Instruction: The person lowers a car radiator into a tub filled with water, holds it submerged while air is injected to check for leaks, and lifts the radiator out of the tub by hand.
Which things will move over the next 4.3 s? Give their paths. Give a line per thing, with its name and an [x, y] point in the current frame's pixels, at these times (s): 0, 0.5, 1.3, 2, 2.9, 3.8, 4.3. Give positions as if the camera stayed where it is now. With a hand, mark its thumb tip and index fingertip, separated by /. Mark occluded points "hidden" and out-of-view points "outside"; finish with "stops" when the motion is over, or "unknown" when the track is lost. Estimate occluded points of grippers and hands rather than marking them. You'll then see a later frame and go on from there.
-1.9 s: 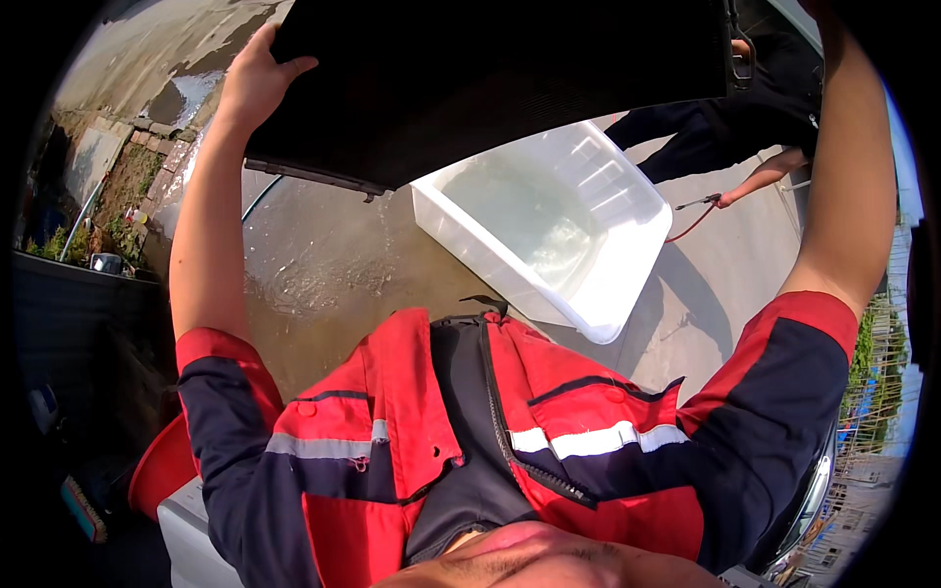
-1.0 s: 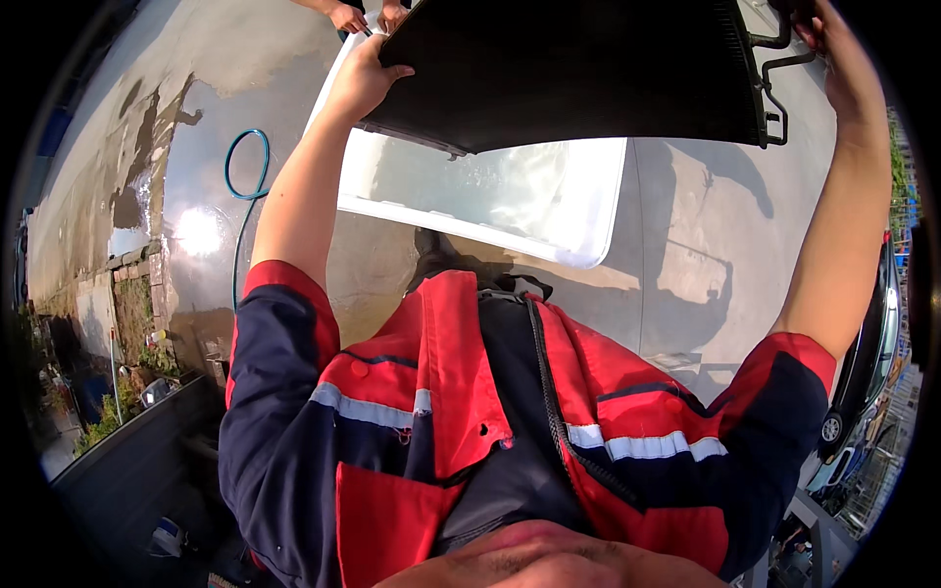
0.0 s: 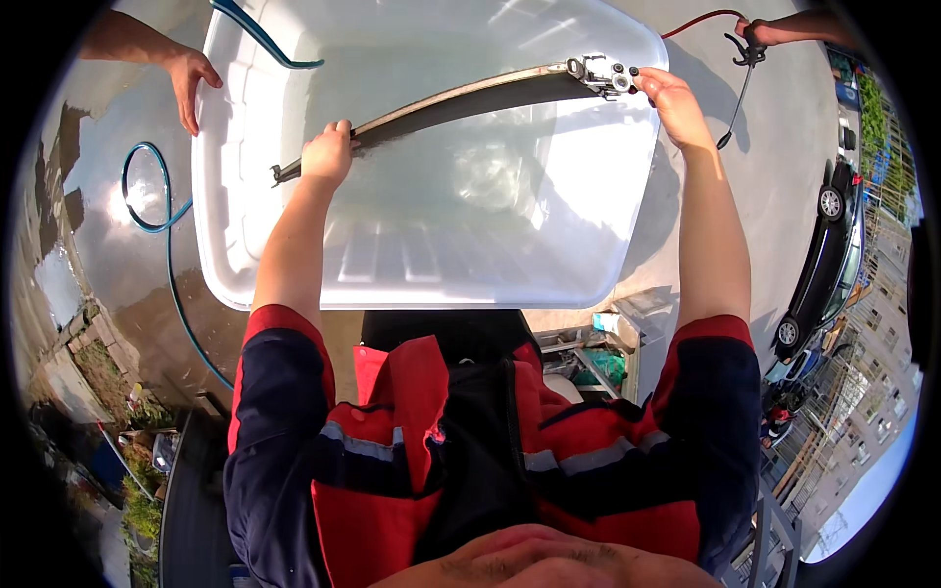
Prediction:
black car radiator: [463, 100] [447, 95] [414, 97] [405, 106] [395, 113] [400, 111] [409, 111]
left hand: [354, 141]/[343, 136] [349, 130]/[337, 127] [339, 127]/[334, 122] [348, 115]/[344, 109] [344, 121]/[340, 116] [345, 116]/[340, 112] [351, 117]/[346, 113]
right hand: [637, 79]/[630, 77] [605, 70]/[594, 66] [561, 71]/[553, 68] [565, 86]/[558, 86] [503, 157]/[506, 154] [645, 249]/[650, 249] [652, 252]/[656, 253]

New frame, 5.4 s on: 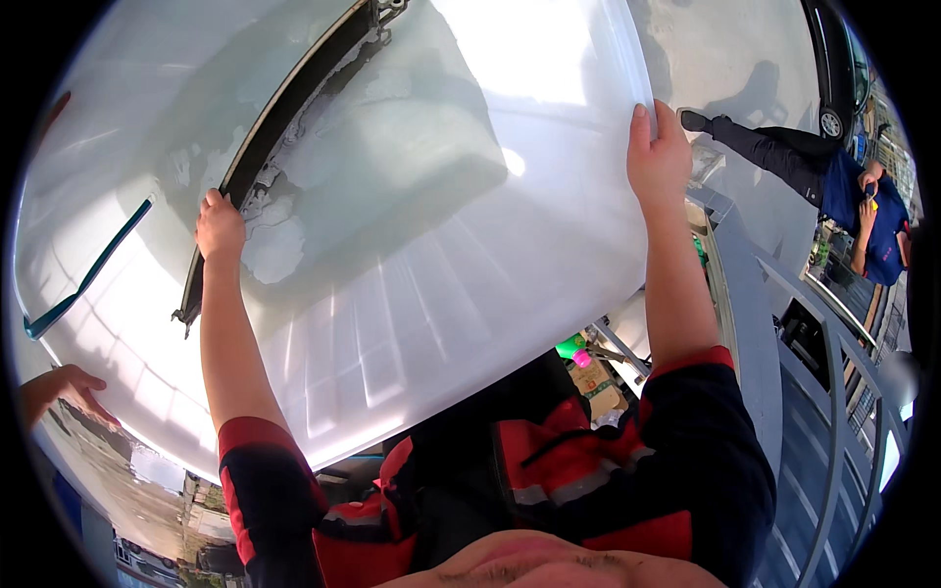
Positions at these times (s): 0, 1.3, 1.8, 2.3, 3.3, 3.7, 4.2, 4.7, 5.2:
black car radiator: [282, 112] [252, 134] [250, 103] [232, 129] [206, 145] [217, 142] [232, 145] stops
left hand: [227, 195]/[218, 198] [221, 167]/[209, 172] [214, 157]/[197, 165] [148, 296]/[132, 298] [105, 295]/[110, 295] [110, 295]/[114, 296] [117, 296]/[122, 296] stops
right hand: [642, 110]/[650, 103] [431, 107]/[439, 101] outside outside outside outside [440, 3]/outside [435, 0]/outside [432, 2]/[420, 2]

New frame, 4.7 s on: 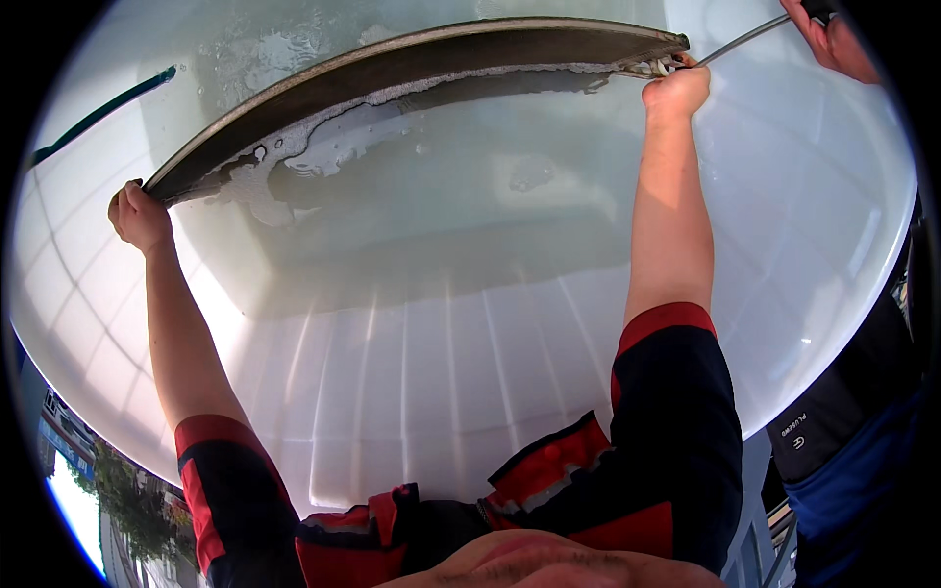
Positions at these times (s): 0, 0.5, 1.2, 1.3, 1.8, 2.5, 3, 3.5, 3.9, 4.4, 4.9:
black car radiator: [394, 66] [394, 70] [410, 71] [405, 73] [367, 80] [280, 154] [303, 145] [382, 103] [417, 74] [423, 72] [439, 67]
left hand: [131, 187]/[139, 180] [130, 194]/[137, 183] [134, 195]/[140, 184] [135, 196]/[140, 186] [127, 205]/[133, 193] [122, 241]/[126, 229] [139, 224]/[137, 213] [158, 190]/[156, 181] unknown
right hand: [691, 65]/[678, 52] [691, 66]/[680, 56] [697, 73]/[681, 59] [697, 72]/[681, 57] [678, 65]/[670, 55] [618, 79]/[611, 66] [619, 89]/[612, 77] [664, 78]/[654, 66] [682, 80]/[666, 65] [675, 72]/[671, 62] [671, 68]/[659, 70]

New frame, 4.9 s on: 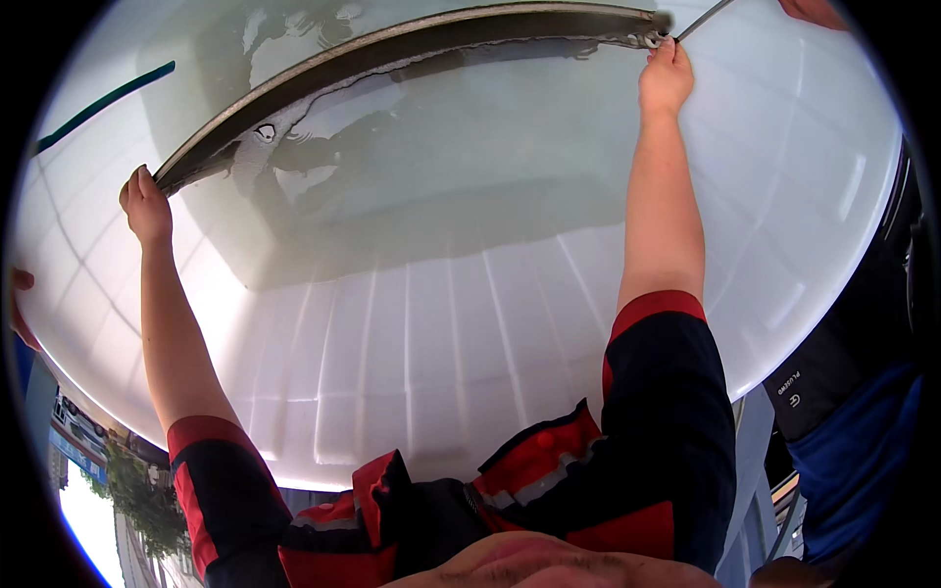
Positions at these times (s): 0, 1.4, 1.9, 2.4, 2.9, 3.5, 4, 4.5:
black car radiator: [390, 51] [360, 78] [361, 94] [363, 88] [330, 97] [327, 97] [303, 111] [326, 92]
left hand: [144, 170]/[142, 162] [122, 213]/[123, 202] [145, 215]/[145, 206] [135, 214]/[137, 204] [127, 217]/[131, 208] [137, 203]/[141, 199] [139, 205]/[144, 196] [139, 196]/[150, 194]
right hand: [670, 42]/[656, 43] [539, 125]/[542, 125] [522, 137]/[534, 131] [491, 152]/[473, 157] [399, 149]/[396, 153] [261, 170]/[252, 171] [258, 214]/[249, 212] [376, 156]/[378, 147]

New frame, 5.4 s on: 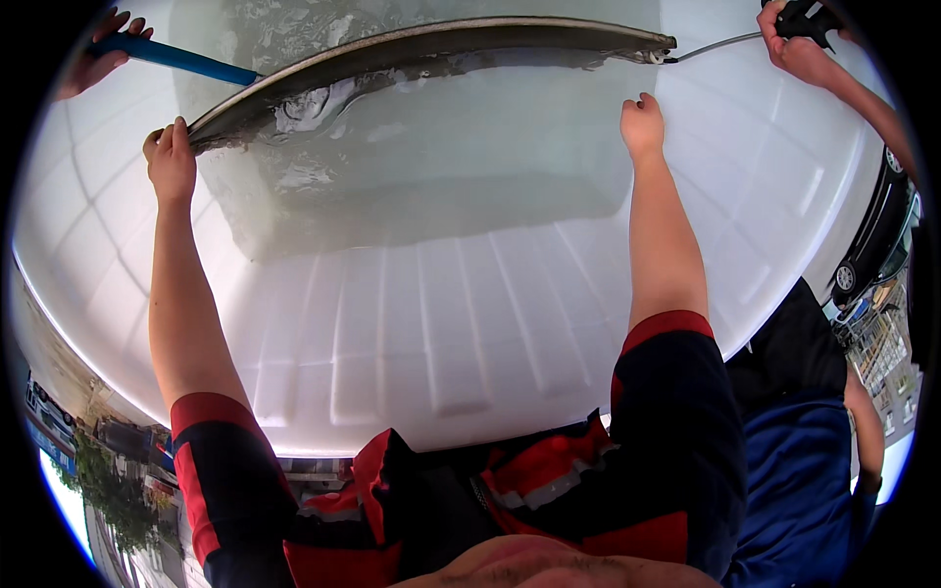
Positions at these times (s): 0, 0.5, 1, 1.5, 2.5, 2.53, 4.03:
black car radiator: [423, 46] [398, 56] [354, 66] [352, 69] [349, 73] [349, 73] [357, 68]
left hand: [179, 122]/[183, 124] [160, 142]/[168, 142] [156, 146]/[164, 146] unknown
right hand: [631, 102]/[643, 96] [663, 139]/[672, 130] [746, 310]/[781, 305] [742, 297]/[770, 296] [747, 302]/[773, 305] [747, 302]/[773, 305] [753, 300]/[782, 308]

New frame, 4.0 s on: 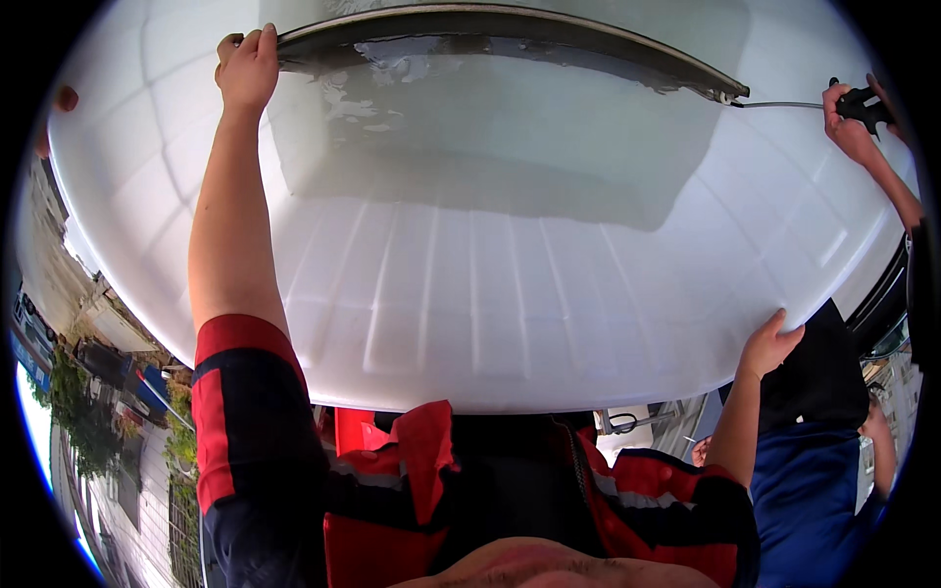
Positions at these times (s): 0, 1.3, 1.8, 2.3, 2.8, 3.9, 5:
black car radiator: [518, 28] [542, 29] [546, 29] [548, 28] [553, 29] [544, 26] [539, 30]
left hand: [269, 29]/[269, 34] [292, 18]/[289, 24] [295, 16]/[293, 20] [295, 14]/[291, 19] [300, 11]/[298, 17] [286, 19]/[282, 19] [288, 27]/[285, 28]
right hand: [783, 309]/[801, 322] [791, 302]/[807, 313] [791, 302]/[808, 315] [792, 302]/[808, 313] [788, 322]/[808, 326] [634, 385]/[645, 359] [613, 378]/[619, 359]

